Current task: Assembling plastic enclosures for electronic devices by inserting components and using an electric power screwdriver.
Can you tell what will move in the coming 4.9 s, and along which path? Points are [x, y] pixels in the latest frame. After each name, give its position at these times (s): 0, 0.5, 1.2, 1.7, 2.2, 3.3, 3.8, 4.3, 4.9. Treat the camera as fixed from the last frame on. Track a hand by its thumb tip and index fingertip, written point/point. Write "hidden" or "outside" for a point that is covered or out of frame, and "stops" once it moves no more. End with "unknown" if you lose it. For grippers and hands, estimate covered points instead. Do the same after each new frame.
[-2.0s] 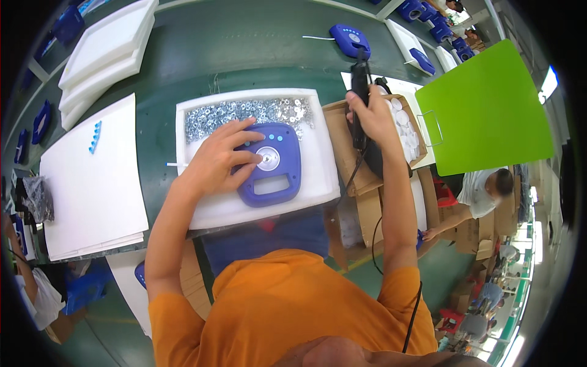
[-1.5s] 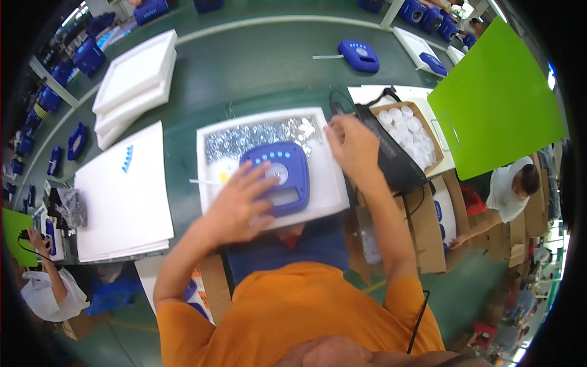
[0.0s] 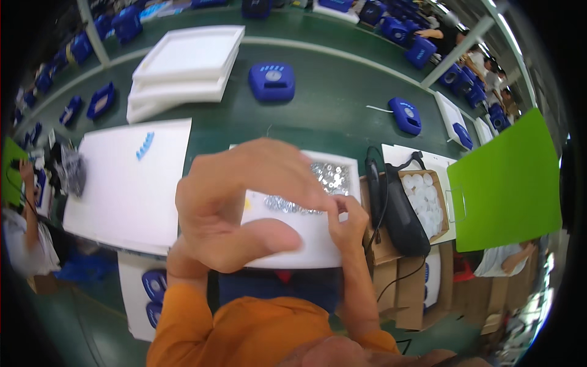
left hand: [296, 263]/[306, 200] [226, 355]/[270, 266] outside/[274, 281] outside/[269, 288] [209, 361]/[231, 296] [281, 324]/[321, 282] [229, 365]/[311, 316] [255, 363]/[307, 316] [264, 366]/[299, 322]
right hand: [332, 202]/[334, 199] [335, 206]/[339, 196] [333, 200]/[334, 196] [331, 199]/[333, 195] [324, 204]/[327, 201] [328, 197]/[328, 197] [327, 197]/[328, 196] [321, 199]/[323, 196] [320, 199]/[321, 197]

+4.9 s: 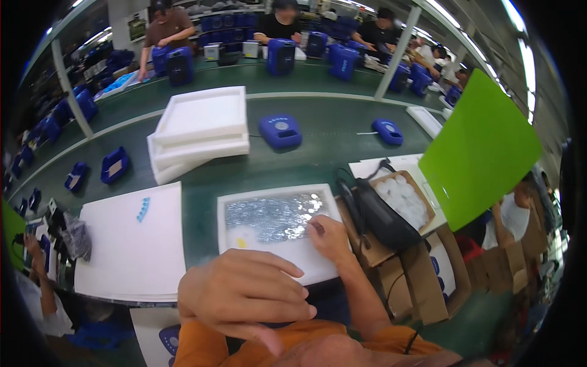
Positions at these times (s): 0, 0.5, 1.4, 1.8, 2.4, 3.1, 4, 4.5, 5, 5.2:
left hand: [285, 355]/[306, 311] [293, 345]/[314, 297] [296, 347]/[312, 301] [300, 341]/[320, 299] [284, 352]/[321, 305] [288, 351]/[321, 303] [297, 202]/[298, 192] [127, 175]/[125, 159] [134, 182]/[138, 174] [139, 179]/[141, 171]
right hand: [312, 226]/[312, 224] [314, 227]/[315, 225] [313, 228]/[314, 225] [316, 228]/[317, 226] [314, 228]/[315, 226] [314, 228]/[316, 227] [304, 228]/[305, 227] [294, 228]/[295, 229] [290, 230]/[292, 230] [296, 231]/[297, 230]

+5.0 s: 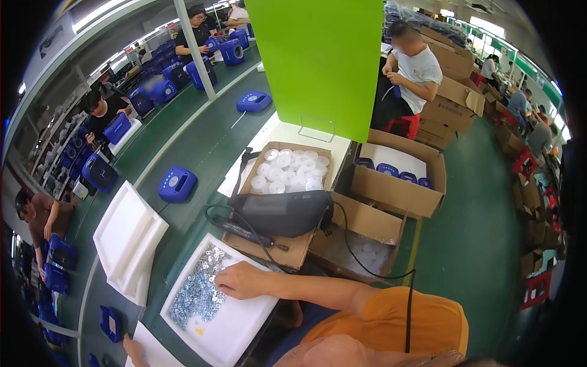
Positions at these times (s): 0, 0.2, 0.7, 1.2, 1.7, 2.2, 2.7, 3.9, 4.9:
blue plastic enclosure panel: [111, 323] [111, 323] [111, 323] [119, 313] [120, 319] [205, 339] [211, 311] [224, 309] [224, 309]
left hand: [128, 339]/[125, 331] [128, 333]/[124, 327] [130, 332]/[126, 329] [133, 330]/[125, 323] [109, 325]/[112, 324] [178, 352]/[186, 350] [165, 342]/[183, 322] [200, 320]/[200, 320] [196, 293]/[195, 292]
right hand: [221, 290]/[223, 288] [226, 285]/[227, 283] [236, 278]/[234, 276] [234, 280]/[233, 278] [231, 280]/[230, 278] [220, 318]/[200, 300] [231, 291]/[225, 275] [251, 220]/[254, 221] [266, 177]/[266, 174]

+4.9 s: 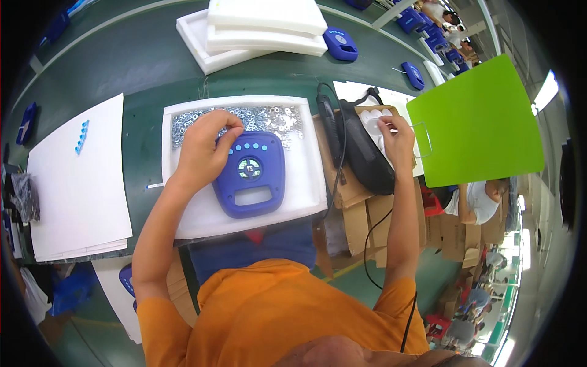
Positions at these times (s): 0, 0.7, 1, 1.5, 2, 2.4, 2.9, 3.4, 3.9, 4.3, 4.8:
translucent white plastic disc: [383, 124] [251, 169] stops
small metal washer: hidden hidden hidden hidden [299, 131] [296, 128] [249, 169] hidden hidden hidden hidden
small metal nut: [242, 128] [244, 132] [232, 126] [233, 128] [238, 132] [239, 136] [243, 141] [253, 166] stops
left hand: [234, 129]/[235, 127] [238, 133]/[241, 129] [224, 128]/[227, 122] [229, 132]/[229, 127] [230, 135]/[232, 130] [232, 139]/[234, 135] [236, 142]/[238, 138] [248, 167]/[248, 163] [246, 169]/[246, 163] [239, 173]/[242, 169] [225, 169]/[241, 167]
right hand: [377, 123]/[379, 121] [267, 149]/[266, 143] [310, 131]/[311, 127] [302, 137]/[305, 133] [299, 128]/[307, 129] [296, 125]/[299, 133] [252, 172]/[257, 170] [272, 179]/[276, 174] [281, 176]/[286, 172] [280, 176]/[285, 171] [261, 194]/[256, 174]

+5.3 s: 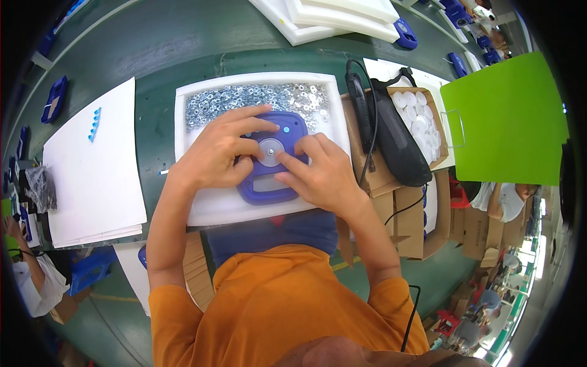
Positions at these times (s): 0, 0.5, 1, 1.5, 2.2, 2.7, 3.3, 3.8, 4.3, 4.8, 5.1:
black electric screwdriver: [360, 108] [360, 108] [360, 108] [360, 108] [366, 95] [391, 89] [434, 120] [429, 129] [360, 124] [308, 122] [312, 120]
blue plastic enclosure panel: [271, 157] [269, 159] [271, 160] [274, 159] [283, 153] [286, 151] [287, 155] [293, 156] [276, 158] [273, 163] [273, 163]
translucent white plastic disc: [271, 152] [270, 154] [270, 156] [272, 155] [285, 145] [288, 143] [288, 144] [296, 146] [279, 150] stops
left hand: [242, 157]/[259, 156] [240, 154]/[260, 151] [242, 155]/[259, 153] [244, 162]/[257, 158] [263, 149]/[272, 150] [273, 143]/[278, 143] [270, 147]/[277, 147] [279, 149]/[286, 148] [253, 150]/[265, 151] stops
right hand: [281, 179]/[283, 155] [274, 194]/[275, 166] [274, 195]/[277, 164] [277, 192]/[281, 165] [363, 106]/[374, 93] [382, 98]/[396, 86] [442, 106]/[436, 99] [432, 112]/[429, 103] [317, 113]/[336, 95] [258, 135]/[281, 111] [257, 129]/[284, 114]

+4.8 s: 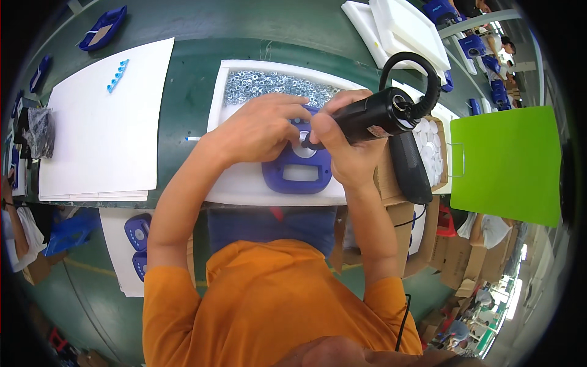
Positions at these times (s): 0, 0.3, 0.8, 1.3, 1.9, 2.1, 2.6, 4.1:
black electric screwdriver: [365, 119] [371, 120] [416, 117] [392, 118] [397, 122] stops
blue plastic enclosure panel: [298, 153] [298, 154] [302, 150] [302, 150] [301, 147] [297, 143] [129, 101] [75, 129]
translucent white plastic disc: [303, 146] [303, 145] [303, 144] [305, 143] [301, 141] [293, 133] hidden hidden
small metal nut: [303, 143] [303, 143] [303, 144] [305, 143] [302, 141] [293, 133] hidden hidden
left hand: [282, 140]/[291, 145] [282, 139]/[292, 144] [281, 139]/[292, 142] [268, 128]/[282, 129] [281, 190]/[286, 179] [278, 189]/[281, 170] [94, 170]/[105, 140] [64, 179]/[66, 159]
right hand: [311, 120]/[332, 105] [313, 115]/[336, 108] [426, 122]/[416, 81] [380, 112]/[394, 112] [357, 111]/[360, 108] [356, 111]/[359, 110] [355, 113]/[357, 111] [351, 114]/[352, 113]

